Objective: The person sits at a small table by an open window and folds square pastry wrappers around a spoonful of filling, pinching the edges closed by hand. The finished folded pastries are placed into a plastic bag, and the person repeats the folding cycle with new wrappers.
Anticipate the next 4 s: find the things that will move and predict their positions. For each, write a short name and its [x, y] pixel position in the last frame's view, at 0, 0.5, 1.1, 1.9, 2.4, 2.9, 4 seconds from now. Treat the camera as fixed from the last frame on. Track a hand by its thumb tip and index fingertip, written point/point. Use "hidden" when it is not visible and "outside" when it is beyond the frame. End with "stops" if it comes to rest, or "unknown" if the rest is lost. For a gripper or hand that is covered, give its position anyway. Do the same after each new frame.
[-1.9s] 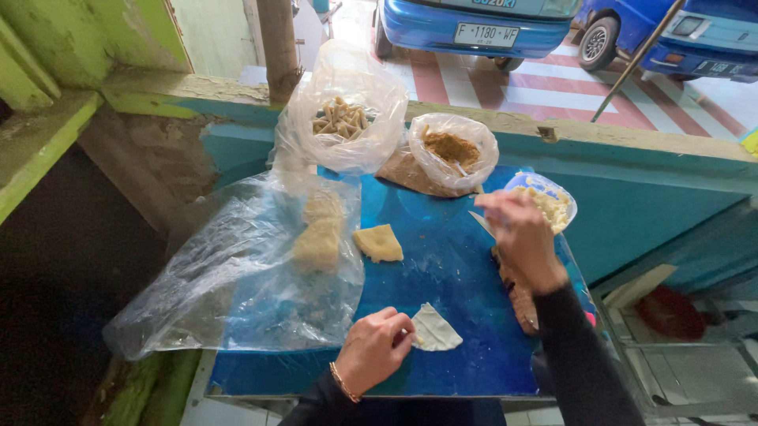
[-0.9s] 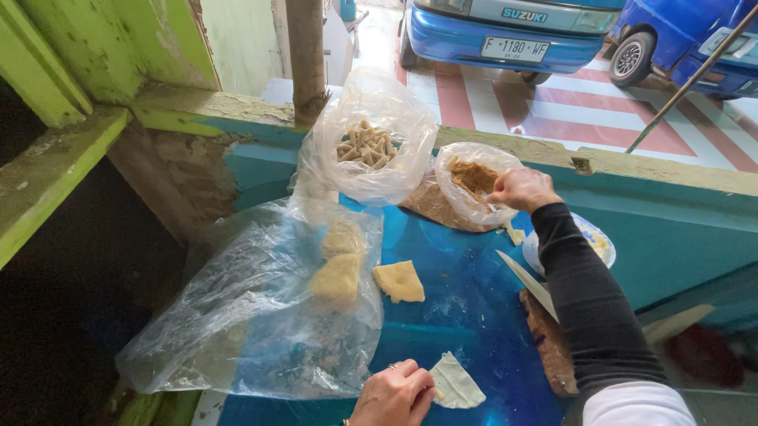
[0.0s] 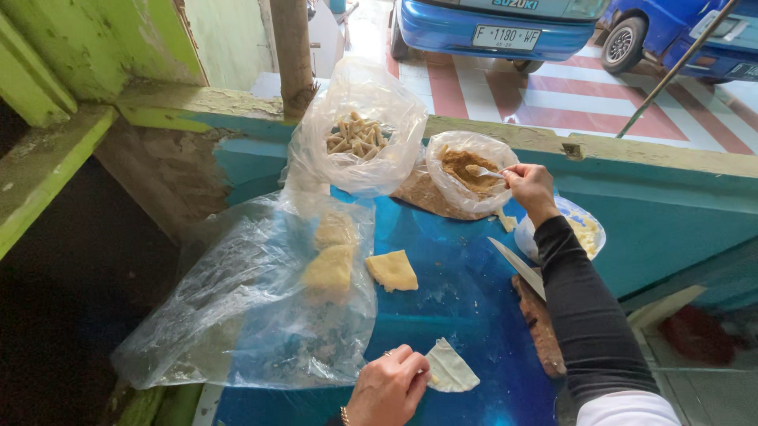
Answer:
small white plastic spoon: [486, 173] [496, 175] [501, 182] [498, 253] [469, 371] [474, 376] [483, 351]
single pale pastry wrapper: [449, 368] [450, 370] [450, 371] [450, 376] [458, 381] [455, 379] [450, 378]
left hand: [425, 375]/[420, 372] [427, 375]/[421, 373] [428, 375]/[421, 374] [426, 372]/[422, 370] [453, 363]/[442, 335] [446, 370]/[440, 339] [426, 377]/[420, 375]
right hand: [503, 167]/[500, 170] [514, 172]/[510, 173] [521, 175]/[518, 178] [533, 259]/[520, 261] [495, 370]/[488, 365] [501, 377]/[495, 369] [515, 352]/[504, 348]

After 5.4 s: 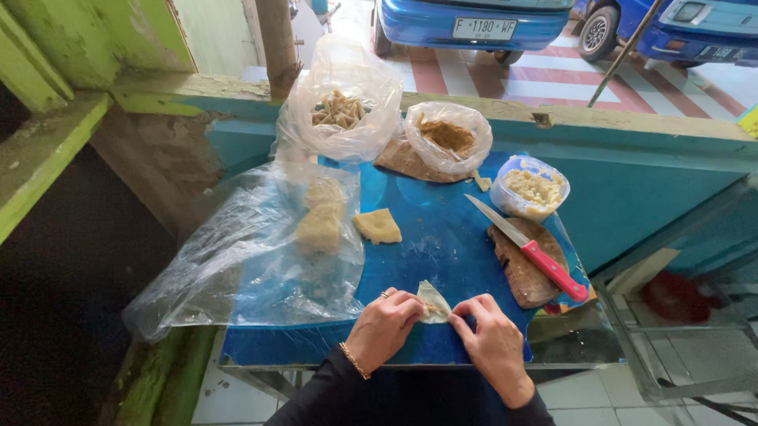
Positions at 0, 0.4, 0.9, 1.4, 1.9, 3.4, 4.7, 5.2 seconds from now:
single pale pastry wrapper: [434, 304] [429, 303] [425, 295] [427, 292] [425, 291] [424, 259] hidden hidden
thin stack of pastry wrappers: hidden hidden hidden hidden hidden hidden [393, 202] [429, 280]
left hand: [419, 316]/[418, 314] [417, 313]/[418, 310] [422, 310]/[417, 306] [422, 293]/[417, 289] [422, 292]/[418, 292] [420, 256]/[420, 271] [395, 263]/[382, 234] [407, 278]/[407, 273]
right hand: [451, 315]/[459, 314] [437, 315]/[444, 301] [427, 308]/[431, 304] [429, 311]/[429, 303] [427, 309]/[429, 299] [430, 258]/[431, 254] [398, 190]/[396, 195] [442, 304]/[441, 295]

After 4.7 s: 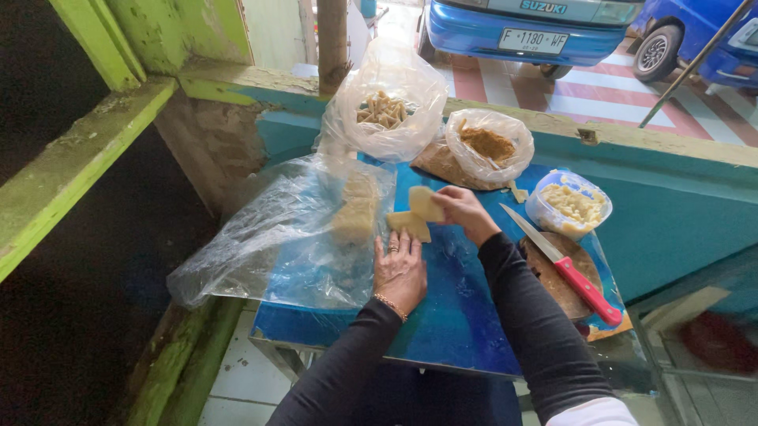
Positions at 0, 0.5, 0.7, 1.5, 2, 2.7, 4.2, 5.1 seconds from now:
thin stack of pastry wrappers: [425, 204] [455, 283] [454, 283] [456, 274] [453, 277] [464, 275] [462, 280] [466, 298]
left hand: [422, 263]/[412, 233] [432, 279]/[433, 274] [436, 284]/[432, 283] [437, 280]/[431, 267] [446, 284]/[446, 277] [443, 278]/[441, 277] [459, 293]/[460, 292] [454, 296]/[447, 300]
right hand: [432, 192]/[429, 197] [466, 308]/[466, 299] [462, 299]/[466, 293] [463, 285]/[465, 281] [458, 291]/[461, 286] [498, 264]/[493, 263] [465, 303]/[468, 292] [479, 303]/[470, 297]

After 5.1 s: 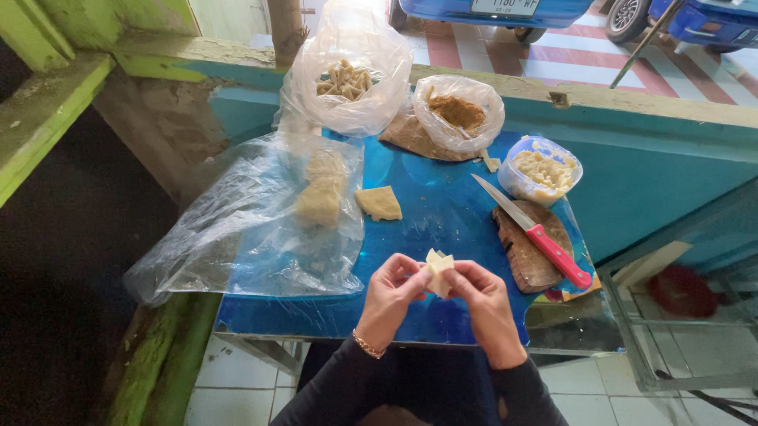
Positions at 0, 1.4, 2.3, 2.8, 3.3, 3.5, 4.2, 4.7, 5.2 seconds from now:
thin stack of pastry wrappers: [438, 272] [397, 263] [435, 291] [435, 298] [389, 276] [382, 272] [439, 299] [464, 340] [448, 316]
left hand: [426, 271]/[419, 276] [382, 260]/[380, 263] [432, 304]/[428, 297] [417, 295]/[419, 294] [366, 273]/[369, 270] [360, 267]/[363, 265] [414, 289]/[419, 289] [438, 333]/[434, 308] [432, 316]/[435, 308]
right hand: [451, 276]/[443, 270] [428, 295]/[430, 281] [444, 306]/[437, 303] [460, 292]/[448, 289] [525, 281]/[513, 279] [463, 295]/[468, 290] [461, 316]/[464, 296] [476, 331]/[473, 325] [447, 301]/[456, 293]

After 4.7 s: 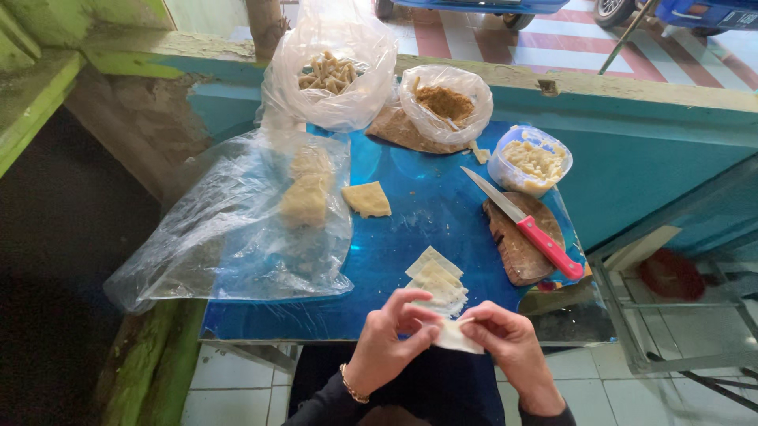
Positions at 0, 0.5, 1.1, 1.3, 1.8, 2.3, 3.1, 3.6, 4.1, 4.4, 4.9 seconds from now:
thin stack of pastry wrappers: [456, 336] [439, 312] [442, 300] stops
left hand: [430, 331]/[424, 305] [423, 313]/[426, 305] [422, 310]/[419, 307] [418, 311]/[415, 307] [418, 307]/[416, 301] [419, 307]/[417, 302] [418, 304]/[416, 301] [419, 305]/[417, 303] [419, 305]/[418, 302] [418, 307]/[418, 302] [430, 317]/[431, 303]
right hand: [468, 326]/[465, 319] [438, 297]/[447, 288] [507, 151]/[500, 136] [501, 126]/[502, 117] [523, 188]/[523, 177] [533, 187]/[525, 180] [548, 196]/[547, 184] [557, 193]/[554, 180] [555, 194]/[551, 181] [566, 187]/[553, 177] [468, 304]/[434, 283]

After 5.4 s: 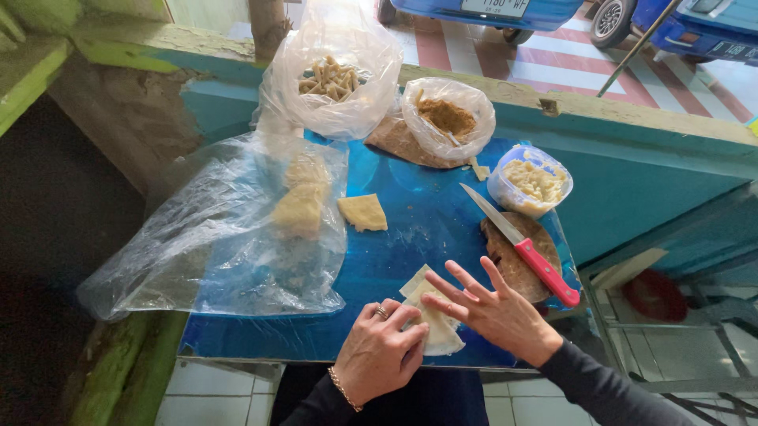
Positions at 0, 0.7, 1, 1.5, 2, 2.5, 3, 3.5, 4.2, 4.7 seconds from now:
thin stack of pastry wrappers: [437, 328] [437, 328] [437, 328] [437, 328] [437, 328] [437, 328] [437, 328] [432, 321] [434, 328] [429, 275]
left hand: [420, 347]/[423, 334] [418, 346]/[421, 335] [418, 347]/[420, 338] [418, 346]/[420, 338] [417, 346]/[419, 338] [418, 345]/[420, 337] [415, 345]/[421, 330] [418, 282]/[413, 281] [422, 318]/[425, 287] [411, 261]/[412, 232]
right hand: [468, 299]/[420, 291] [459, 278]/[421, 266] [453, 276]/[419, 260] [461, 273]/[429, 253] [455, 283]/[420, 266] [504, 178]/[526, 155] [481, 269]/[481, 249] [433, 280]/[426, 258] [438, 312]/[434, 294] [428, 258]/[421, 231]

